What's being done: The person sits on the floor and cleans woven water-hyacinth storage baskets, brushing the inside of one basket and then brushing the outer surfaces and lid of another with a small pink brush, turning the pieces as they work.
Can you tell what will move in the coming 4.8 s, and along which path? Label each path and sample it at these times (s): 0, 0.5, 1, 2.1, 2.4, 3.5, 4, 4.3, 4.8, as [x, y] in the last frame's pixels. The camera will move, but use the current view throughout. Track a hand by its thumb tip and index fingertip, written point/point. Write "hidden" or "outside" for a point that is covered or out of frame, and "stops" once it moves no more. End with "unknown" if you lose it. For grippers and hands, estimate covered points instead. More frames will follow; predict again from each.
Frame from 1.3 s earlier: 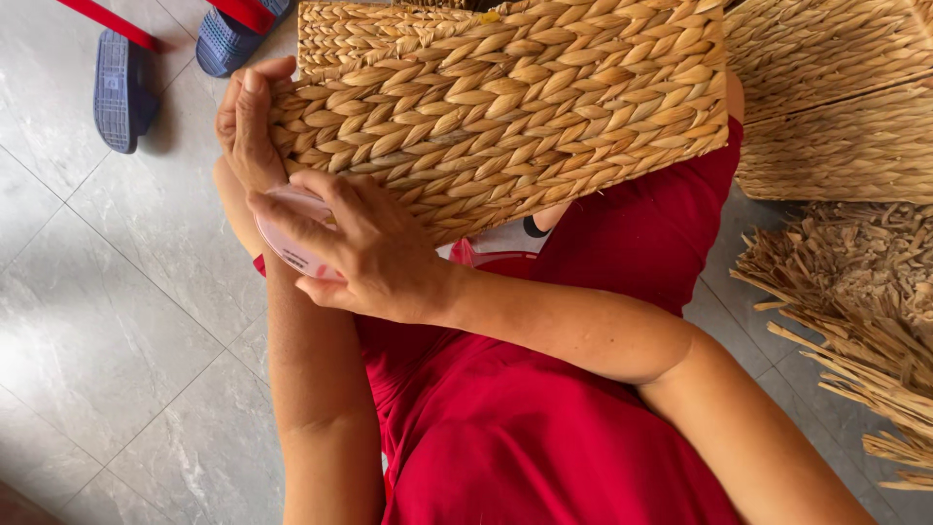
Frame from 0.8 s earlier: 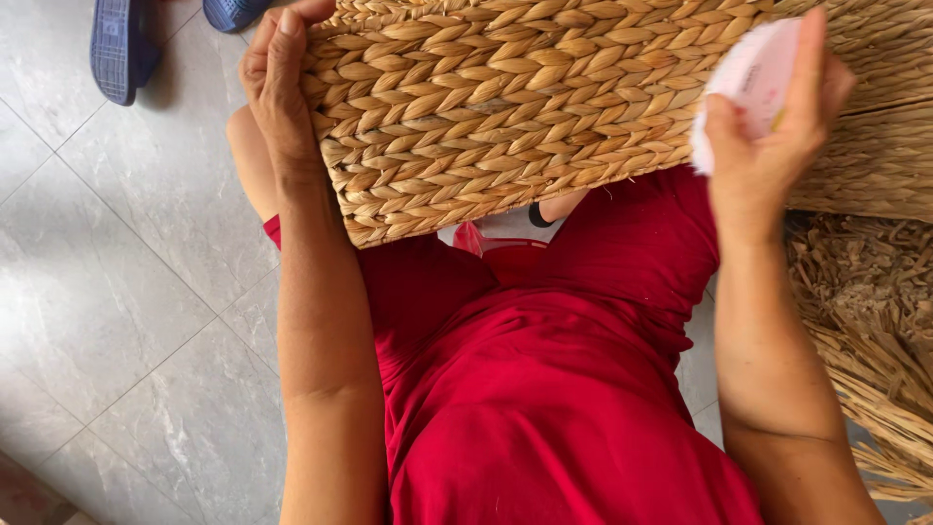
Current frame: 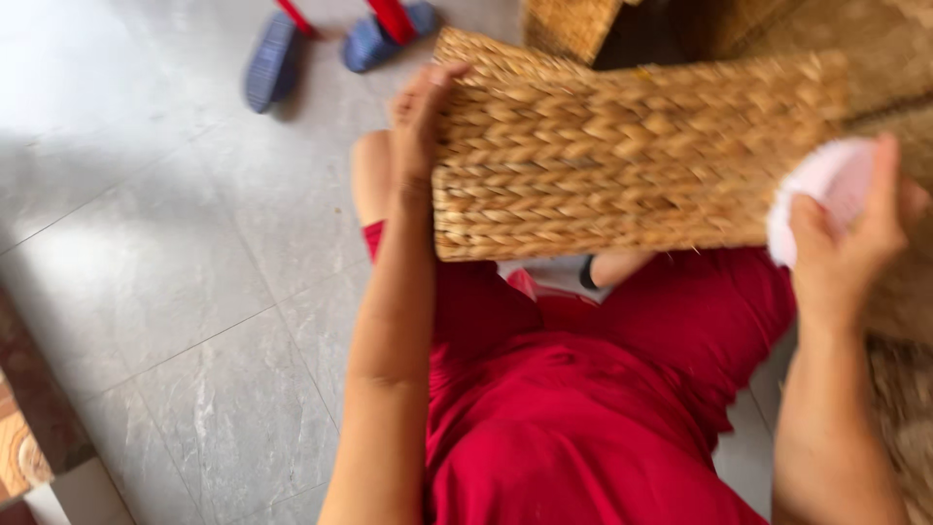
woven water-hyacinth basket: [627, 153] [639, 144] [633, 138] [641, 167] [630, 165] [596, 170] [575, 146] [557, 160] [697, 169]
small pink brush: [824, 197] [453, 202] [825, 140] [545, 158] [551, 164] [828, 205] [807, 216] [798, 241] [898, 250]
left hand: [441, 73]/[463, 68] [448, 57]/[478, 52] [458, 60]/[490, 56] [427, 89]/[466, 102] [405, 94]/[445, 112] [411, 81]/[441, 89] [630, 53]/[597, 65] [798, 52]/[749, 62] [655, 37]/[601, 70]
right hand: [784, 205]/[862, 145] [450, 228]/[453, 154] [787, 136]/[871, 73] [532, 190]/[561, 122] [543, 184]/[564, 114] [805, 205]/[894, 153] [824, 212]/[879, 156] [827, 239]/[856, 183] outside

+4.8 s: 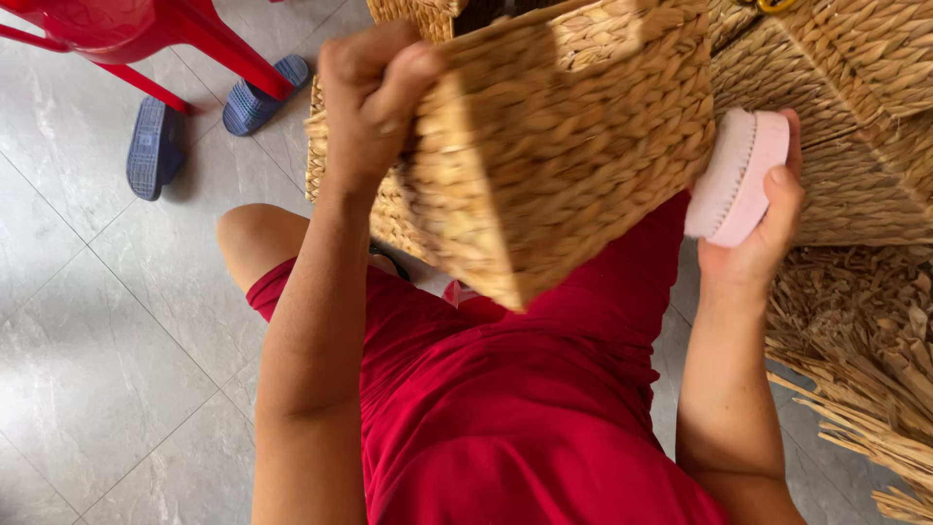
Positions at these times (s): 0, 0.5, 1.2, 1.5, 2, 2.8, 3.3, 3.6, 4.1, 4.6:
woven water-hyacinth basket: [525, 153] [471, 168] [466, 164] [476, 171] [462, 168] [477, 165] [476, 163] [471, 147] [474, 166] [471, 161]
small pink brush: [738, 176] [645, 217] [444, 220] [623, 156] [440, 187] [376, 224] [537, 158] [373, 263] [557, 197] [474, 231]
left hand: [432, 48]/[416, 86] [313, 137]/[342, 153] [330, 140]/[353, 156] [352, 140]/[357, 170] [324, 146]/[353, 163] [329, 133]/[366, 150] [344, 129]/[364, 157] [337, 118]/[362, 141] [337, 126]/[373, 144] [325, 127]/[365, 141]
right hand: [776, 174]/[781, 118] [661, 221]/[679, 149] [432, 244]/[432, 179] [581, 168]/[643, 97] [442, 210]/[451, 143] [384, 246]/[371, 180] [513, 190]/[559, 107] [383, 292]/[359, 225] [540, 222]/[564, 156] [471, 251]/[468, 193]

